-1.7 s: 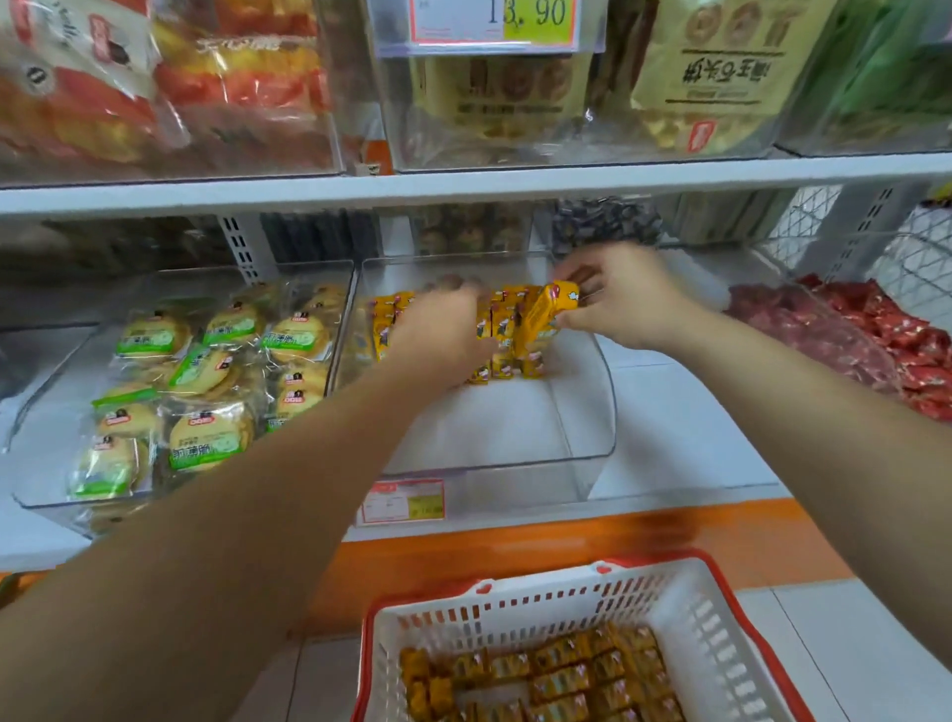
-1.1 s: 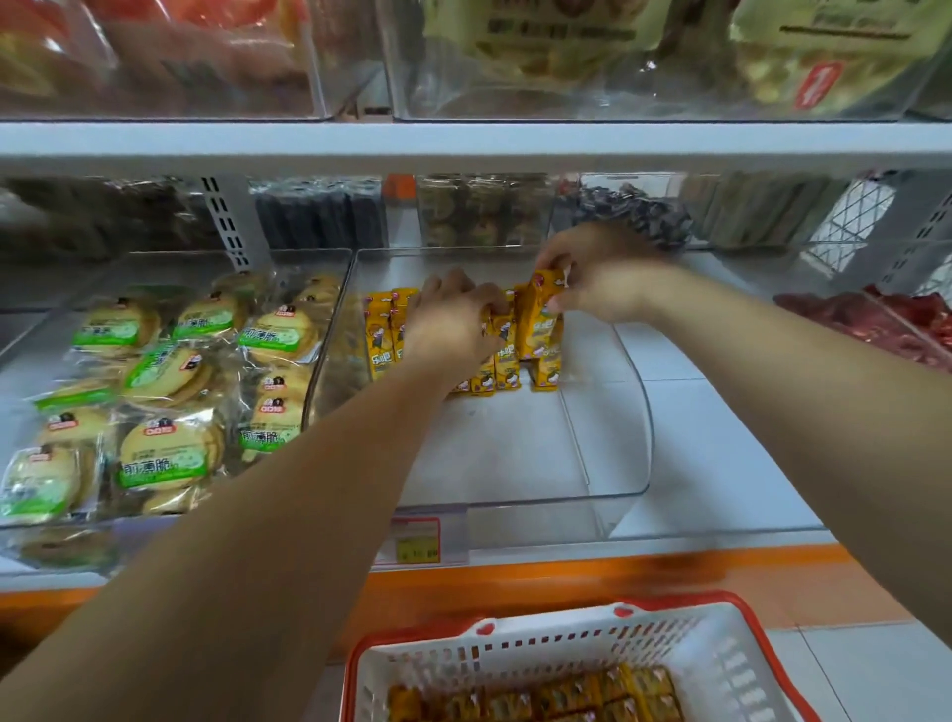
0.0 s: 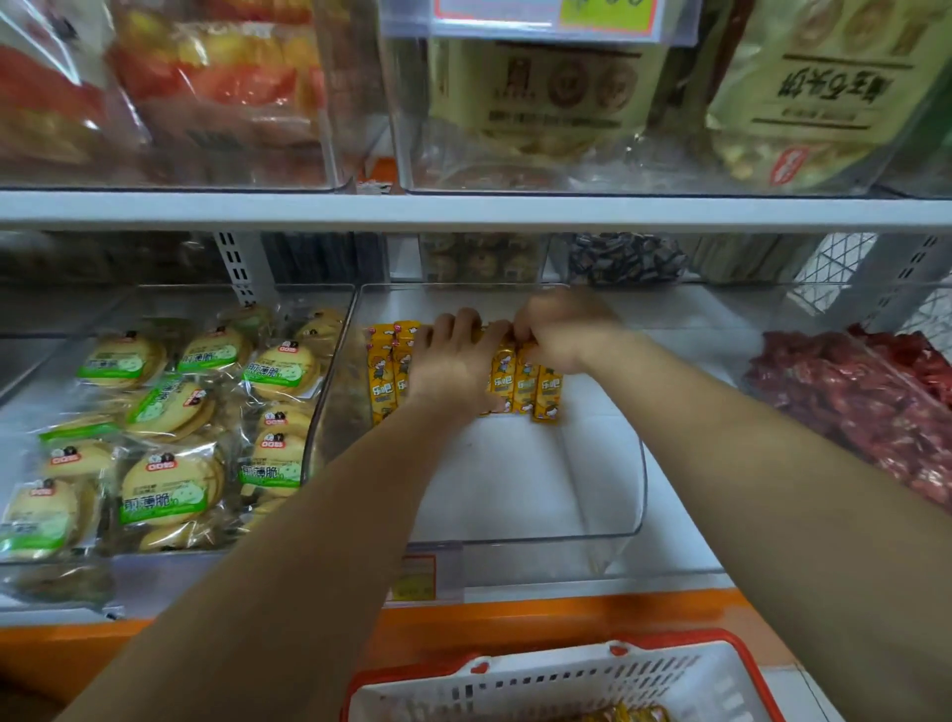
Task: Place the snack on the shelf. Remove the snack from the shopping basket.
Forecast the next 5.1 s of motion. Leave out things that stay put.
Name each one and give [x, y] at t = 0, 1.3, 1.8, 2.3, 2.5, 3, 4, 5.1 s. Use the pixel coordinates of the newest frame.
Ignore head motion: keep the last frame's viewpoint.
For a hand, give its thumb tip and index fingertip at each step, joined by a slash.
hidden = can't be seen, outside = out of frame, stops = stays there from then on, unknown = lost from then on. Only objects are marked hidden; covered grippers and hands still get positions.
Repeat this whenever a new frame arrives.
yellow snack packet: hidden outside outside outside outside outside outside [562, 657]
yellow snack packet: hidden outside outside outside outside outside outside [334, 705]
yellow snack packet: hidden hidden hidden hidden hidden outside outside [322, 587]
yellow snack packet: hidden hidden hidden hidden hidden hidden outside [247, 581]
left hand: [498, 403]/[499, 325] outside outside outside outside outside outside [404, 583]/[359, 493]
right hand: [536, 345]/[537, 352] outside outside/[566, 710] outside outside outside outside [632, 496]/[611, 538]

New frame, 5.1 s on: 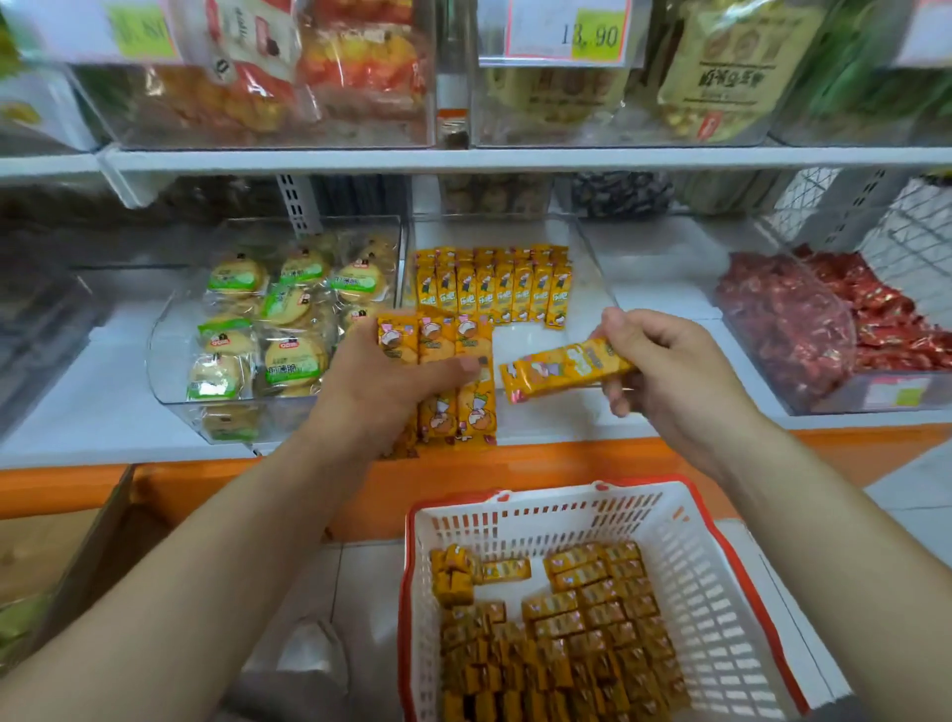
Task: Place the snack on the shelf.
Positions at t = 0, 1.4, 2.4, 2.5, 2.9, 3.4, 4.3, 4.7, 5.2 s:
yellow snack packet: [567, 368] [432, 308] stops
yellow snack packet: [474, 380] [380, 332] [503, 309] [497, 313] [454, 311] stops
yellow snack packet: [437, 377] [352, 339] [387, 352] [382, 352] [370, 356] [398, 350] [524, 343] [484, 318] [475, 314]
yellow snack packet: [399, 372] [320, 335] [354, 357] [349, 357] [340, 360] [369, 367] [452, 396] [389, 361] [386, 367]
left hand: [485, 365]/[448, 335] [371, 304]/[324, 288] [394, 316]/[375, 310] [388, 314]/[368, 307] [372, 311]/[352, 307] [385, 308]/[378, 303] [479, 356]/[474, 335] [405, 313]/[383, 296] [389, 302]/[370, 301]
right hand: [602, 316]/[592, 347] [424, 321]/[439, 299] [482, 297]/[497, 285] [472, 306]/[502, 281] [443, 297]/[448, 269] [463, 297]/[484, 274] [531, 311]/[537, 290] [482, 301]/[482, 283] [471, 294]/[473, 272]

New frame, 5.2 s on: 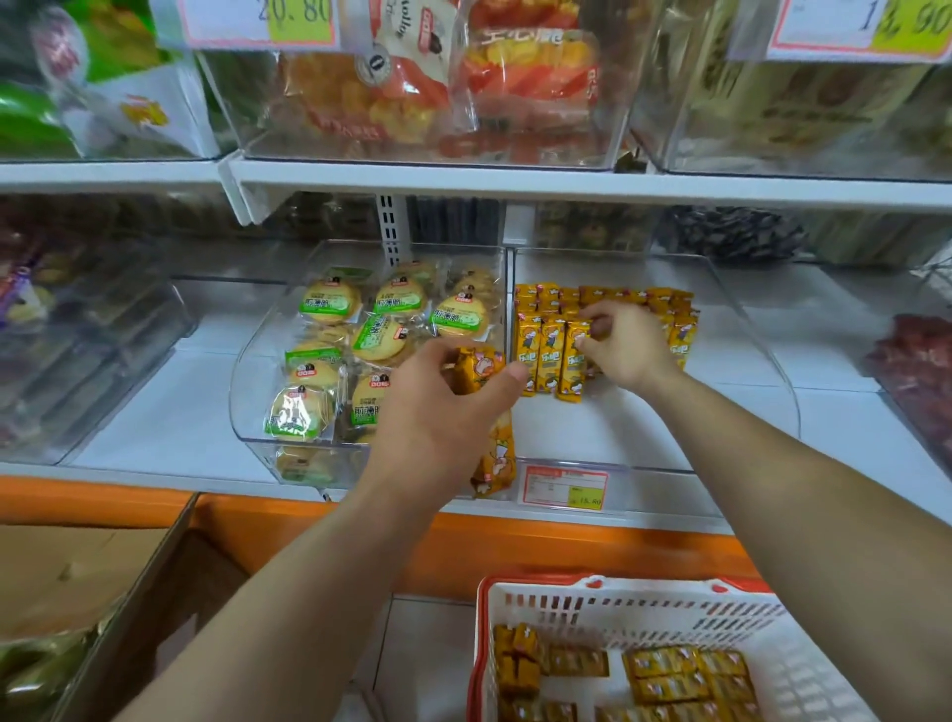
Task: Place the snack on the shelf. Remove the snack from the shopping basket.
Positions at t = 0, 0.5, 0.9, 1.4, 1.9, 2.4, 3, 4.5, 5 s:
yellow snack packet: [486, 420] [520, 395] [637, 403] [630, 345] [596, 354] stops
yellow snack packet: hidden hidden hidden hidden hidden hidden hidden [737, 693] [742, 670]
yellow snack packet: hidden hidden hidden hidden hidden hidden hidden [701, 644] [715, 627]
left hand: [520, 353]/[494, 349] [519, 345]/[487, 348] [643, 420]/[611, 398] [542, 386]/[487, 329] [552, 449]/[496, 358] [683, 579]/[655, 551] outside/[601, 711] outside/[683, 678] [825, 701]/[740, 636]
right hand: [578, 339]/[581, 314] [609, 346]/[604, 330] [681, 382]/[692, 339] [634, 339]/[647, 310] [595, 358]/[604, 341] [702, 461]/[708, 440] [708, 720]/[711, 668] [846, 719]/[881, 698] outside

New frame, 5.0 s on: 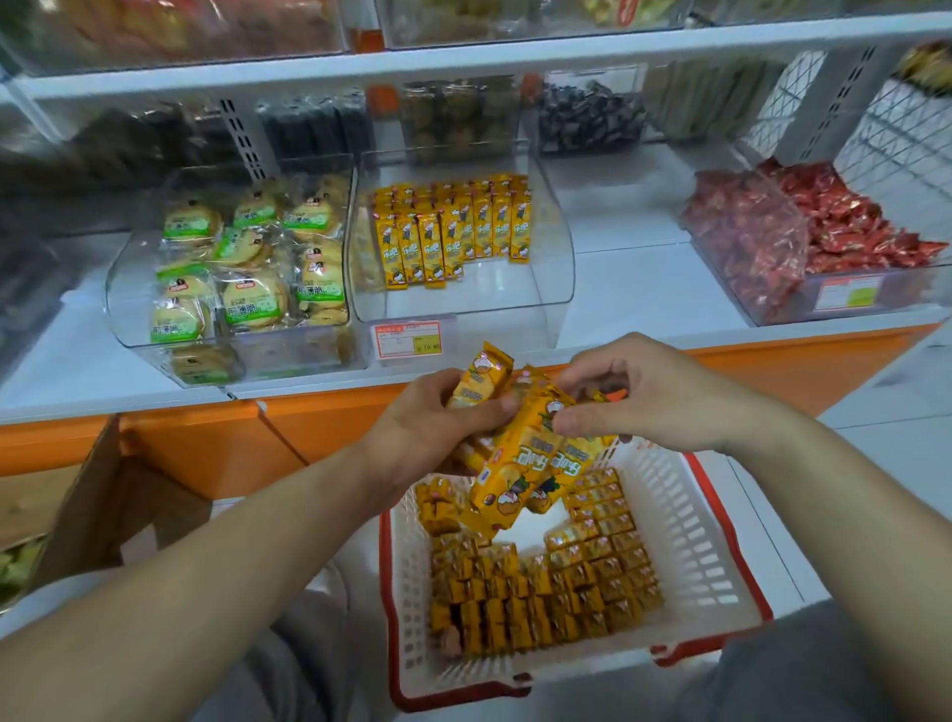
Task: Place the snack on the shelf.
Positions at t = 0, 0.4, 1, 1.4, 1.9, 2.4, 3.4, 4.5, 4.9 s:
yellow snack packet: [567, 464] [569, 437] [560, 386] [505, 359] [477, 234] [470, 238] stops
yellow snack packet: [516, 459] [523, 434] [495, 363] [470, 334] [375, 274] [384, 280] [463, 276] [489, 226] [488, 233]
yellow snack packet: [519, 424] [511, 405] hidden hidden hidden hidden hidden [404, 283] [399, 279]
yellow snack packet: [476, 387] [492, 381] [461, 347] [432, 316] [335, 251] [348, 256] [402, 271] [372, 261] [368, 262]
left hand: [523, 403]/[507, 398] [520, 401]/[522, 387] [522, 368]/[505, 366] [499, 322]/[482, 318] [395, 254]/[363, 244] [401, 265]/[372, 250] [454, 256]/[449, 268] [407, 272]/[389, 255] [405, 270]/[386, 252]
right hand: [551, 420]/[538, 406] [549, 385]/[547, 393] [567, 319]/[564, 355] [493, 359]/[489, 326] [473, 246]/[481, 204] [474, 245]/[484, 221] [437, 302]/[448, 280] [496, 206]/[489, 186] [494, 217]/[488, 200]

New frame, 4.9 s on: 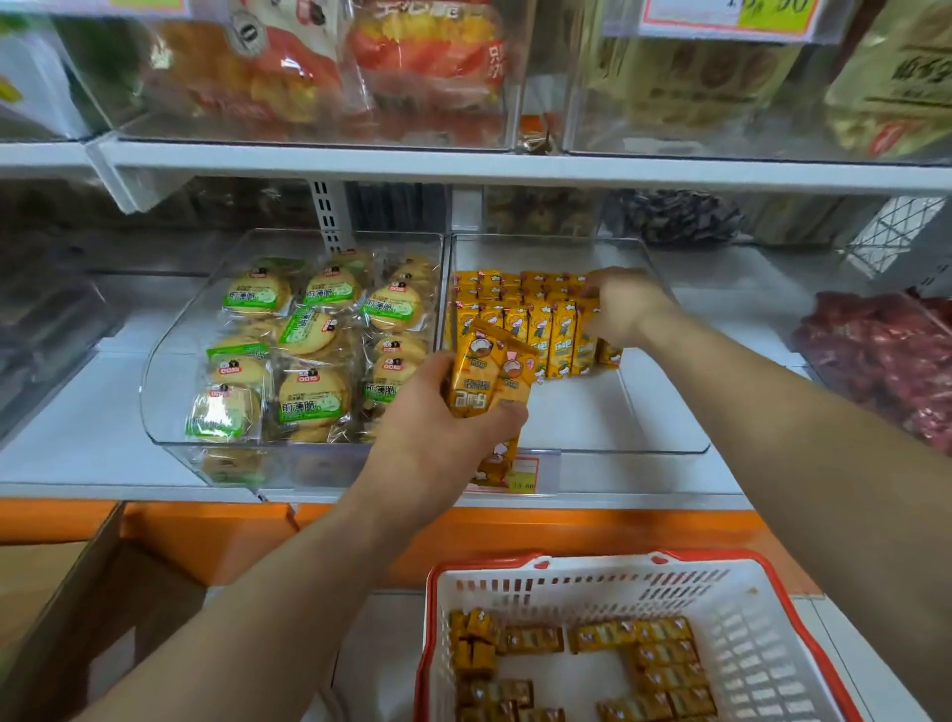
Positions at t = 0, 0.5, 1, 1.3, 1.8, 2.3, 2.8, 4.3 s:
yellow snack packet: [509, 409] [572, 461] [689, 466] [647, 493] [654, 344] [614, 337] [620, 349] [620, 349]
yellow snack packet: [474, 384] [530, 423] [547, 440] [565, 427] [527, 384] [510, 372] [532, 392] [646, 348]
left hand: [520, 400]/[499, 374] [584, 460]/[571, 425] [592, 451]/[592, 439] [604, 448]/[600, 436] [565, 399]/[554, 388] [544, 385]/[536, 378] [564, 400]/[555, 388] [589, 340]/[583, 278]
right hand: [595, 320]/[586, 298] [630, 444]/[614, 418] [718, 476]/[726, 463] [620, 509]/[649, 409] [654, 347]/[663, 306] [612, 325]/[608, 299] [617, 319]/[617, 299] [655, 352]/[655, 310]

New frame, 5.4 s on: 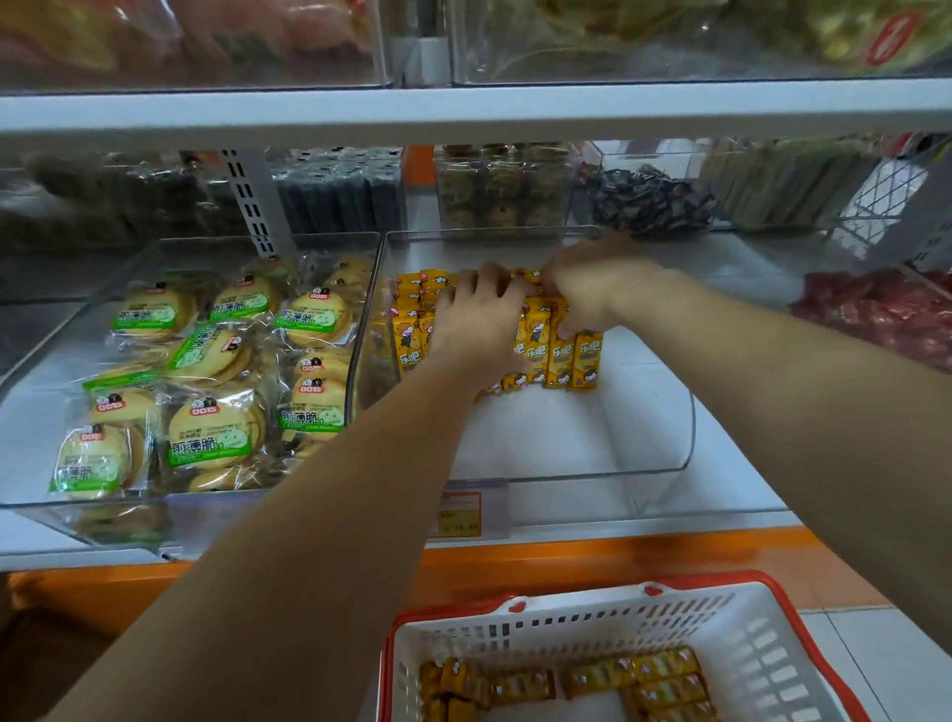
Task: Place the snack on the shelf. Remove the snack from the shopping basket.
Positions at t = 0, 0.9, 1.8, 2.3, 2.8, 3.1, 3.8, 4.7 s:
bunch of yellow snack packets: [522, 686] [522, 686] outside outside outside outside [623, 692] [574, 631]
bunch of yellow snack packets: [595, 677] [595, 677] [611, 717] outside outside outside [704, 707] [722, 619]
left hand: [524, 367]/[518, 287] outside/[548, 688] outside/[542, 709] outside outside outside [666, 665]/[660, 649] [653, 636]/[578, 526]
right hand: [557, 337]/[560, 303] [664, 712]/[657, 677] outside outside outside outside [719, 702]/[687, 675] [714, 705]/[684, 586]

